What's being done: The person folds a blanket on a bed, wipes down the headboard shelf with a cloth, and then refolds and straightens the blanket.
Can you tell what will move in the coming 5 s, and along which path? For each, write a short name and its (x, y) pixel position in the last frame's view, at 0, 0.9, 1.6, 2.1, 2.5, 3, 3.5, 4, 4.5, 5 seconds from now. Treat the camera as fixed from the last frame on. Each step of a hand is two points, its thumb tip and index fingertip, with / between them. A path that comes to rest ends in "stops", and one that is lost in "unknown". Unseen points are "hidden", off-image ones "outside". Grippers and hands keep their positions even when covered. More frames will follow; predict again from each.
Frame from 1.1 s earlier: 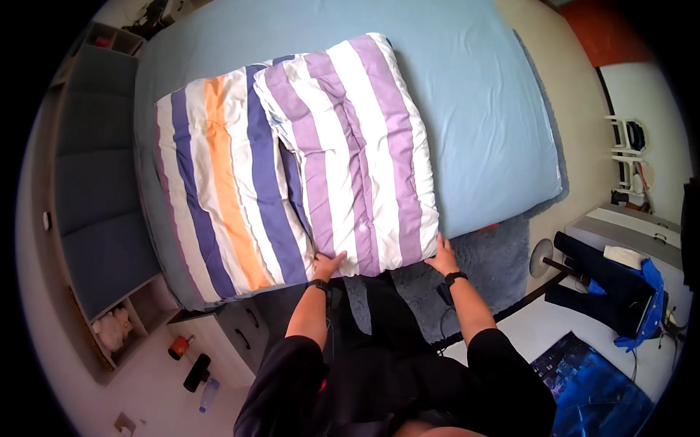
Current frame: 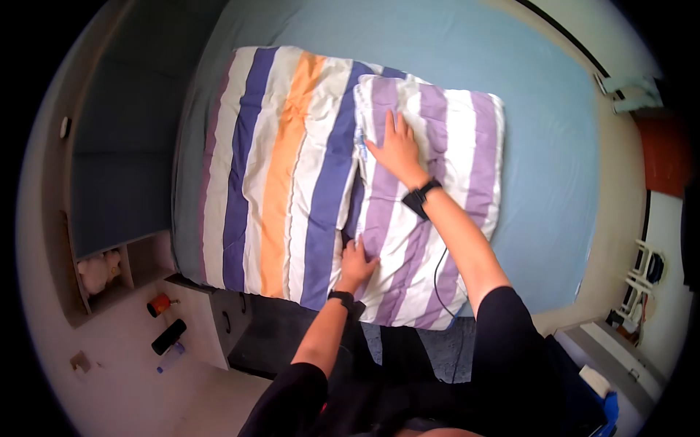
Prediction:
striped quilted blanket: (348, 186) (342, 173) (364, 191) (348, 201) (223, 247) (214, 198) (249, 189) (197, 215) (110, 323) (289, 228)
left hand: (376, 260)/(359, 235) (354, 268)/(356, 250) (344, 315)/(346, 303) (312, 336)/(313, 327) (225, 316)/(228, 307) (178, 286)/(183, 282) (205, 266)/(209, 264) (137, 223)/(154, 212) (76, 342)/(77, 301) (208, 296)/(206, 282)
right hand: (372, 144)/(394, 114) (380, 191)/(389, 169) (436, 360)/(444, 357) (436, 310)/(439, 308) (261, 276)/(278, 260) (230, 312)/(222, 289) (304, 304)/(319, 286) (331, 270)/(337, 251) (360, 421)/(364, 406) (350, 349)/(351, 340)

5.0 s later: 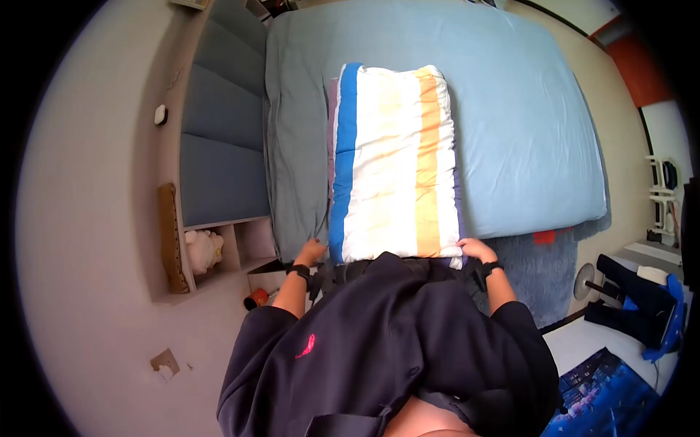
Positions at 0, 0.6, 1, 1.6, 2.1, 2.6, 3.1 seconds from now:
striped quilted blanket: (394, 164) (392, 158) (390, 150) (389, 131) (391, 128) (391, 138) (390, 154)
left hand: (329, 244)/(321, 239) (351, 184)/(355, 173) (333, 121)/(322, 120) (369, 105)/(361, 95) (370, 121)/(363, 108) (367, 111)/(364, 98) (358, 148)/(364, 146)
right hand: (460, 247)/(457, 244) (451, 193)/(450, 183) (474, 152)/(481, 149) (409, 103)/(410, 92) (414, 107)/(411, 99) (426, 107)/(426, 97) (430, 146)/(423, 142)

